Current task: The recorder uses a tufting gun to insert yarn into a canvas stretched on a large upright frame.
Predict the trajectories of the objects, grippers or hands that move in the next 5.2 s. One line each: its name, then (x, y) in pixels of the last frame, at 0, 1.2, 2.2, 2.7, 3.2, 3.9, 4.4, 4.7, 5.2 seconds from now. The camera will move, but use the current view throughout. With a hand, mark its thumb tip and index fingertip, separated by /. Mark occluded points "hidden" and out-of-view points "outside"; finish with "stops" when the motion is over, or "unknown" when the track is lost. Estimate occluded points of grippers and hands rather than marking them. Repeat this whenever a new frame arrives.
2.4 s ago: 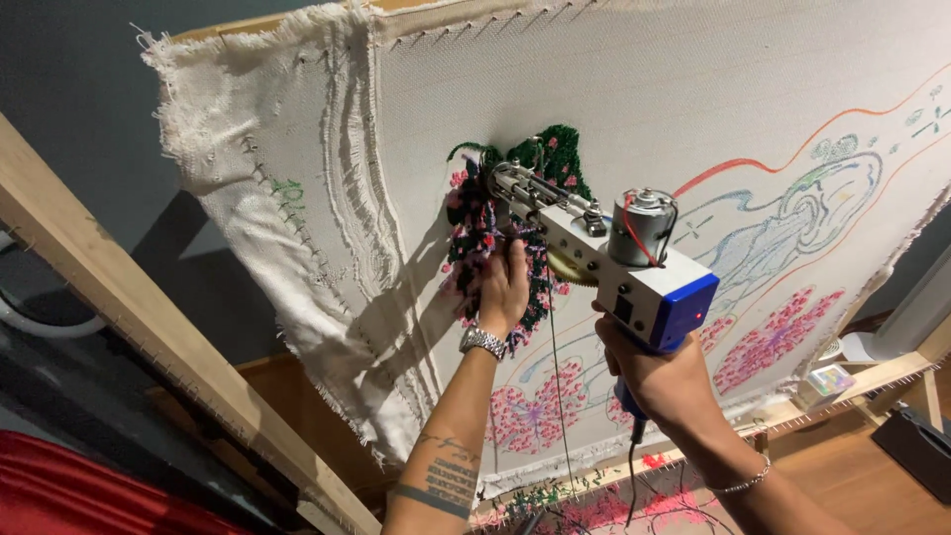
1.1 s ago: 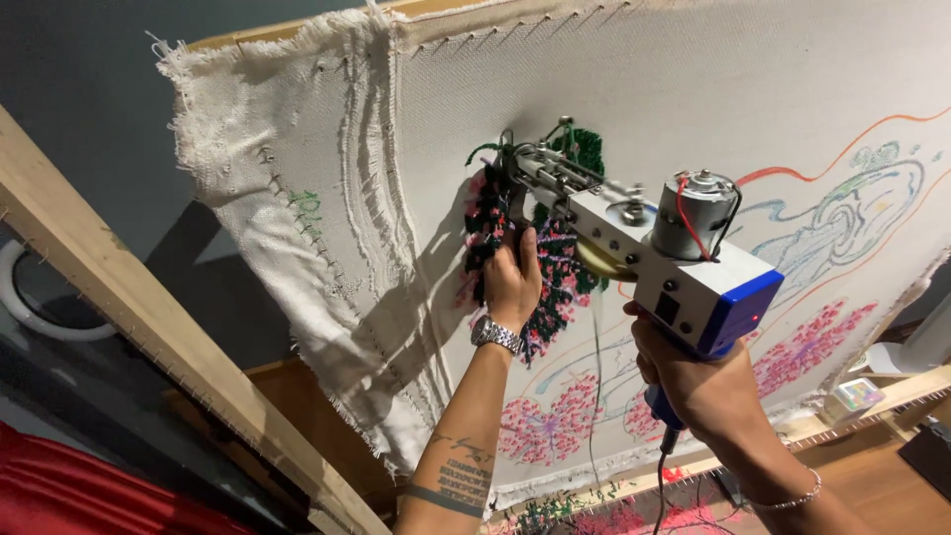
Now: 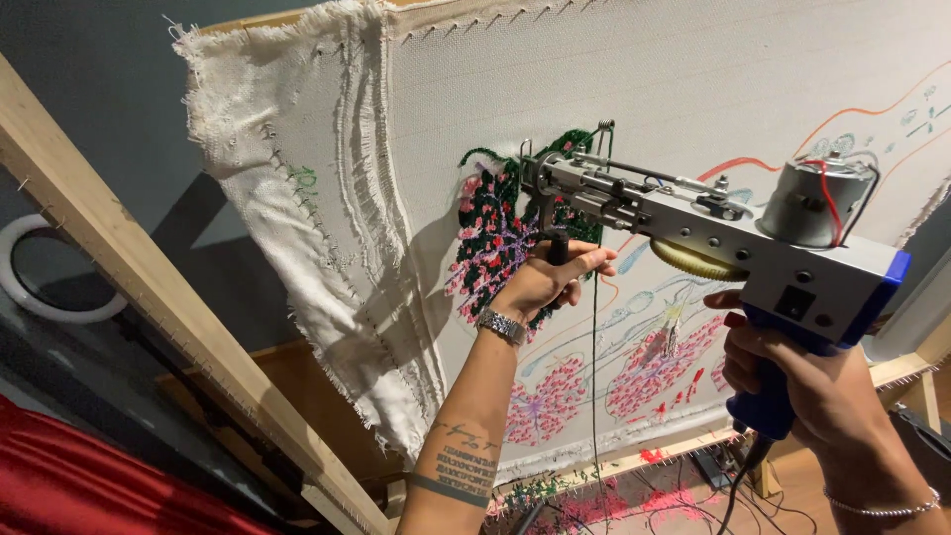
white and blue tufting gun: (740, 253) (662, 246) (657, 249) (684, 245) (733, 246) (693, 248) (653, 239) (639, 247) (666, 245)
left hand: (602, 253)/(613, 258) (576, 233)/(578, 236) (565, 227)/(562, 226) (573, 226)/(575, 213) (604, 240)/(612, 240) (591, 262)/(593, 261) (575, 236)/(577, 238) (563, 231)/(560, 232) (574, 224)/(566, 217)
right hand: (736, 336)/(717, 308) (645, 302)/(638, 289) (640, 306)/(639, 303) (661, 303)/(655, 291) (720, 316)/(709, 290) (689, 320)/(676, 299) (648, 301)/(639, 291) (634, 307)/(629, 304) (651, 305)/(646, 300)

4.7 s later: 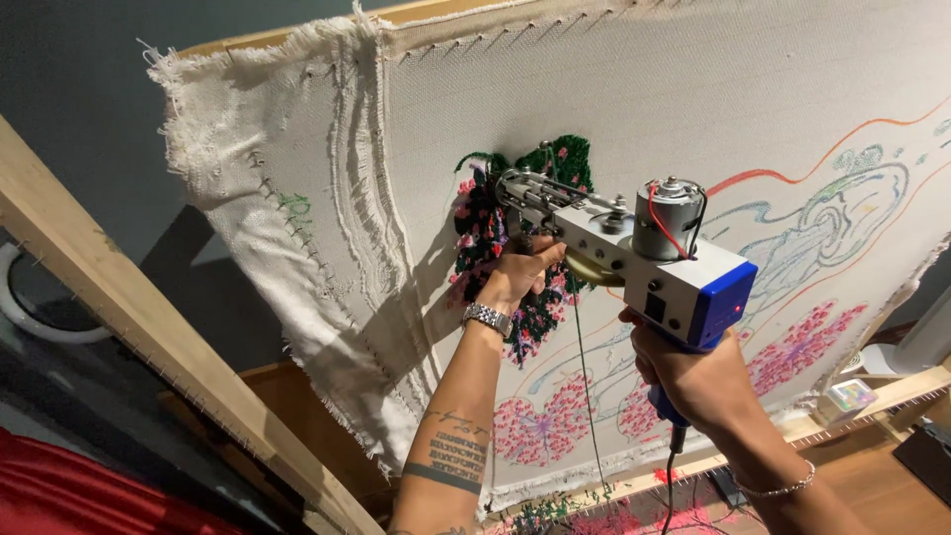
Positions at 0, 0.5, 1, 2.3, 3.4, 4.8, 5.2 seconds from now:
white and blue tufting gun: (642, 265) (669, 263) (683, 254) (693, 256) (653, 258) (723, 254) (700, 260)
left hand: (565, 247)/(562, 246) (576, 240)/(568, 231) (579, 239)/(580, 233) (591, 277)/(595, 279) (569, 241)/(562, 240) (596, 265)/(602, 263) (593, 274)/(597, 272)
right hand: (636, 329)/(631, 325) (653, 327)/(648, 322) (669, 321)/(663, 309) (687, 336)/(677, 311) (642, 325)/(641, 321) (722, 339)/(702, 306) (699, 334)/(681, 316)

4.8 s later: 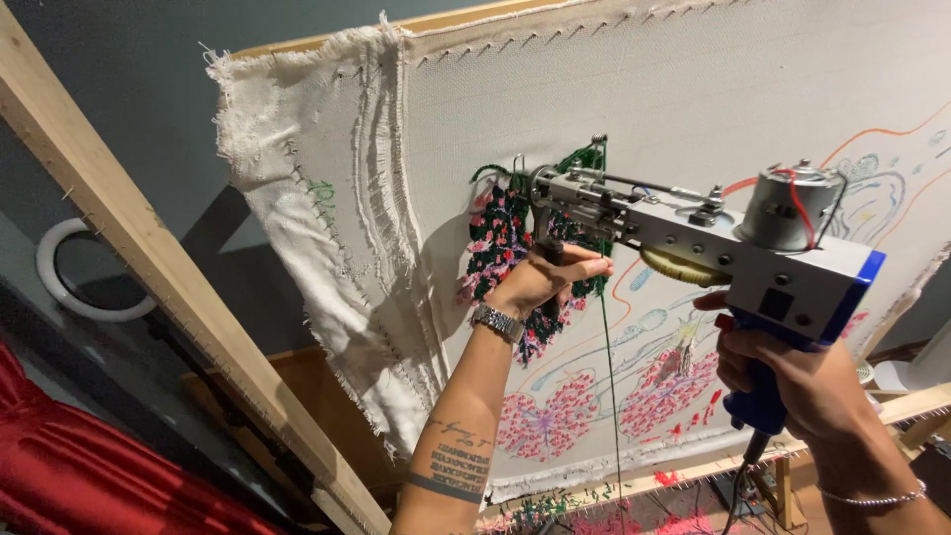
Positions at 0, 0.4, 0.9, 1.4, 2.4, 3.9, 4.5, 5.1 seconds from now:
white and blue tufting gun: (725, 256) (703, 261) (659, 258) (653, 260) (713, 254) (681, 266) (660, 274) (664, 277)
left hand: (601, 264)/(607, 263) (598, 273)/(603, 272) (583, 249)/(585, 249) (576, 244)/(571, 245) (596, 246)/(602, 236) (594, 265)/(595, 262) (579, 250)/(574, 253) (573, 247)/(573, 247)
right hand: (720, 336)/(702, 305) (698, 331)/(682, 314) (652, 327)/(646, 309) (644, 329)/(641, 321) (706, 330)/(692, 304) (676, 342)/(667, 319) (653, 339)/(644, 328) (648, 340)/(643, 329)

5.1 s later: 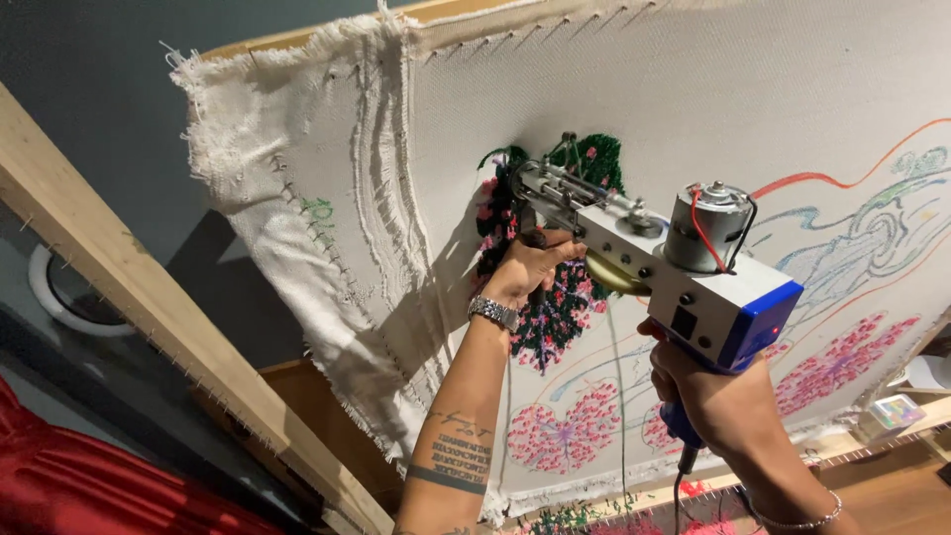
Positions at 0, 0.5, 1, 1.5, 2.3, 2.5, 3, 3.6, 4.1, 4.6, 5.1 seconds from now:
white and blue tufting gun: (673, 276) (689, 280) (700, 263) (751, 260) (811, 297) (808, 305) (803, 314) (804, 317) (802, 318) (811, 328) (799, 330)
left hand: (577, 244)/(578, 244) (584, 239)/(585, 241) (586, 236)/(591, 239) (614, 256)/(625, 254) (528, 205)/(515, 170) (518, 189)/(502, 146) (518, 157)/(512, 149) (511, 160)/(510, 153) (522, 180)/(512, 155) (539, 186)/(514, 154) (523, 177)/(516, 174)
right hand: (656, 346)/(650, 334) (666, 349)/(660, 330) (677, 339)/(670, 312) (736, 351)/(720, 312) (790, 384)/(755, 339) (787, 393)/(753, 350) (785, 408)/(756, 364) (783, 409)/(750, 363) (782, 413)/(751, 365) (793, 421)/(767, 382) (788, 423)/(765, 389)

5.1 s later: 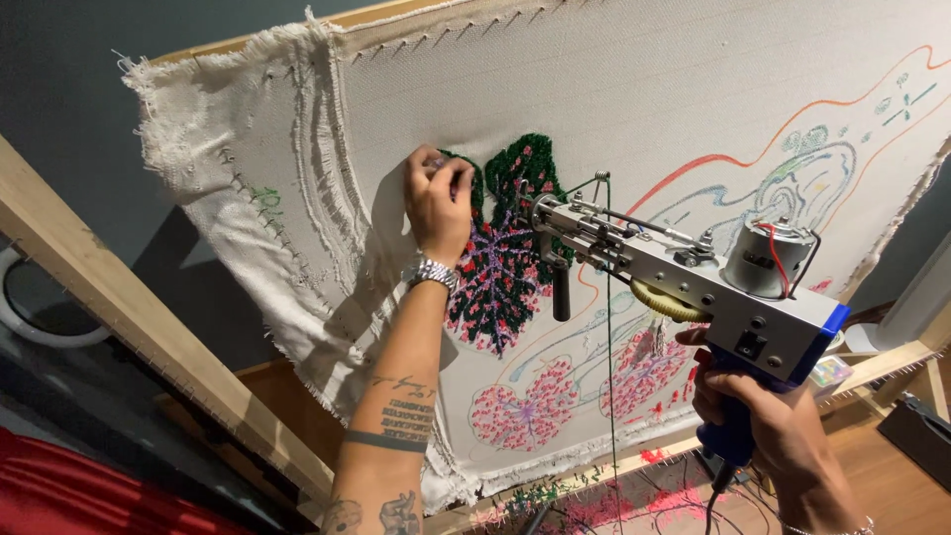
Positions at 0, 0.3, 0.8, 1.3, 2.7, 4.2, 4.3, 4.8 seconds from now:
white and blue tufting gun: (719, 294) (723, 287) (721, 290) (723, 287) (686, 258) (604, 254) (604, 252) (619, 252)
left hand: (469, 171)/(463, 169) (475, 184)/(463, 181) (481, 192)/(472, 183) (511, 244)/(499, 234) (578, 274)/(577, 274) (529, 236)/(528, 239) (528, 234)/(529, 239) (536, 229)/(531, 229)
right hand: (714, 379)/(696, 351) (712, 371)/(700, 349) (718, 379)/(708, 357) (721, 373)/(693, 340) (687, 338)/(662, 314) (582, 316)/(577, 309) (582, 316)/(577, 310) (592, 314)/(588, 307)

